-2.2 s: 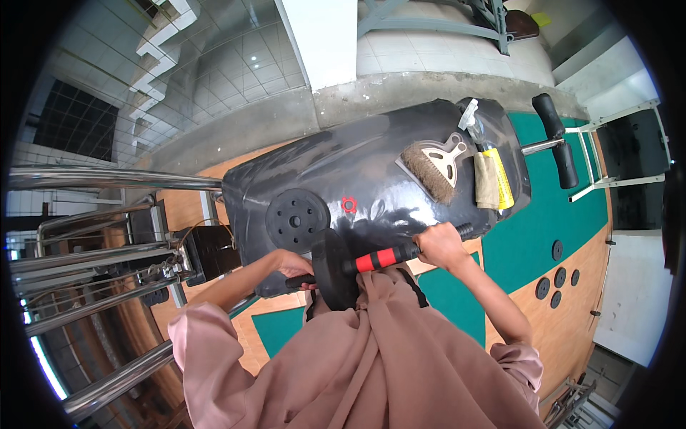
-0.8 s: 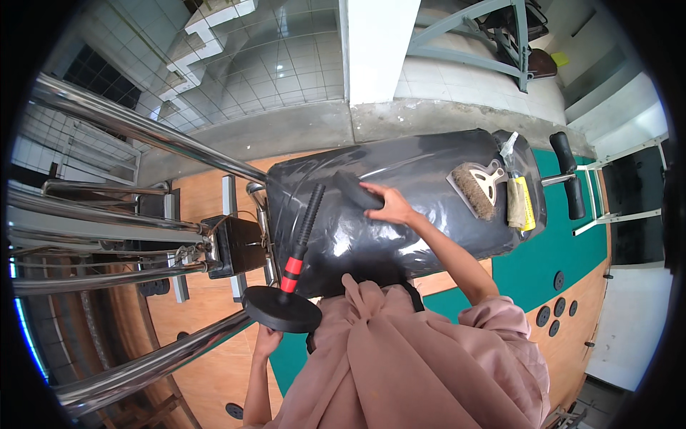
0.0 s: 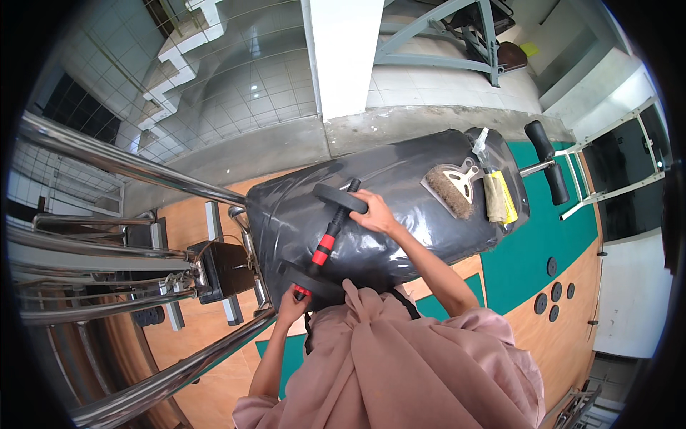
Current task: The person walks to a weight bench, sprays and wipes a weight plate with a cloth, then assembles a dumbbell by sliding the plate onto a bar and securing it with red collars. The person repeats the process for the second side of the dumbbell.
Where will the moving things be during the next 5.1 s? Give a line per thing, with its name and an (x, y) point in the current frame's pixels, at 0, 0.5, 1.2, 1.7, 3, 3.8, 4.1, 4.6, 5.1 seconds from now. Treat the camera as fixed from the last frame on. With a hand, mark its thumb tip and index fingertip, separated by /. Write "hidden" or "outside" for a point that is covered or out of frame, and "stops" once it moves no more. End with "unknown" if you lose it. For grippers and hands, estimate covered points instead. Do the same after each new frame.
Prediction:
dumbbell bar with red grip and one fitted plate: (324, 250) (326, 258) (325, 261) (327, 262) (327, 263) (330, 266) (330, 265) (329, 263) (330, 258)
black weight plate: (340, 198) (338, 229) (337, 231) (339, 233) (338, 233) (343, 238) (343, 236) (342, 235) (344, 228)
red screw collar: (382, 220) (383, 219) (357, 181) (360, 185) (354, 192) (357, 192) stops
right hand: (352, 213)/(350, 195) (377, 226)/(378, 206) (359, 180)/(354, 177) (366, 174)/(360, 175) (377, 182)/(377, 182) (349, 192)/(354, 194) (362, 193)/(359, 189) (353, 187)/(351, 183) (352, 179)/(363, 175)

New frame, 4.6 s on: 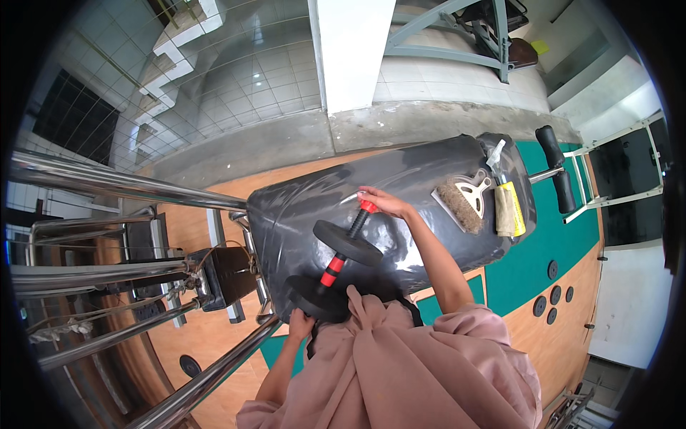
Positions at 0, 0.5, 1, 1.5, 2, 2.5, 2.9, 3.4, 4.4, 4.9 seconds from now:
red screw collar: (368, 206) (368, 200) (381, 209) (379, 210) (381, 215) (380, 213) (382, 217) (375, 212) (373, 215) (386, 226)
right hand: (360, 197)/(357, 191) (359, 189)/(370, 183) (363, 190)/(369, 190) (366, 203)/(376, 207) (365, 203)/(373, 209) (376, 207)/(369, 210) (373, 208)/(382, 213) (372, 211)/(366, 209) (362, 211)/(377, 212) (362, 217)/(376, 222)

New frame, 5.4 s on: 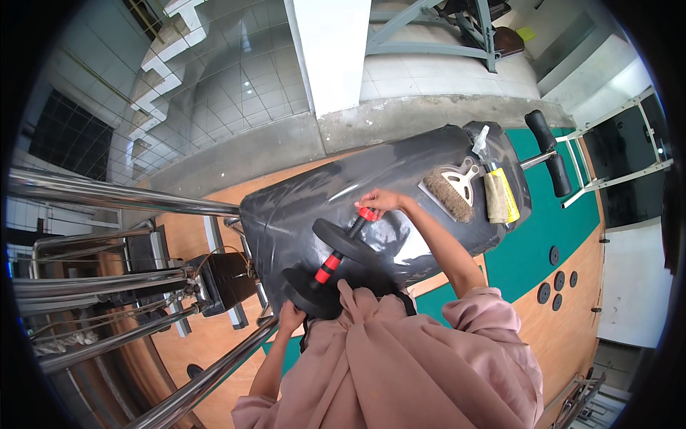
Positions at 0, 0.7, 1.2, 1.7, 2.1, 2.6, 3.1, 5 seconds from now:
dumbbell bar with red grip and one fitted plate: (328, 268) (352, 258) (350, 257) (350, 258) (349, 261) (346, 260) stops
black weight plate: (346, 242) (383, 248) (382, 245) (378, 241) (376, 243) (376, 242) (373, 239) (372, 236)
red screw collar: (368, 213) (418, 234) (413, 234) (410, 232) (407, 231) (407, 233) (404, 229) (397, 231)
left hand: (302, 309)/(297, 302) (311, 284)/(309, 270) (301, 281)/(301, 258) (399, 266)/(363, 239) (396, 273)/(364, 241) (394, 273)/(363, 239) (393, 267)/(363, 238) (398, 260)/(365, 236)
right hand: (356, 203)/(360, 212) (415, 231)/(410, 231) (408, 226)/(407, 229) (404, 225)/(404, 226) (409, 239)/(410, 226) (407, 226)/(402, 230) (404, 231)/(401, 217) (405, 242)/(396, 236)

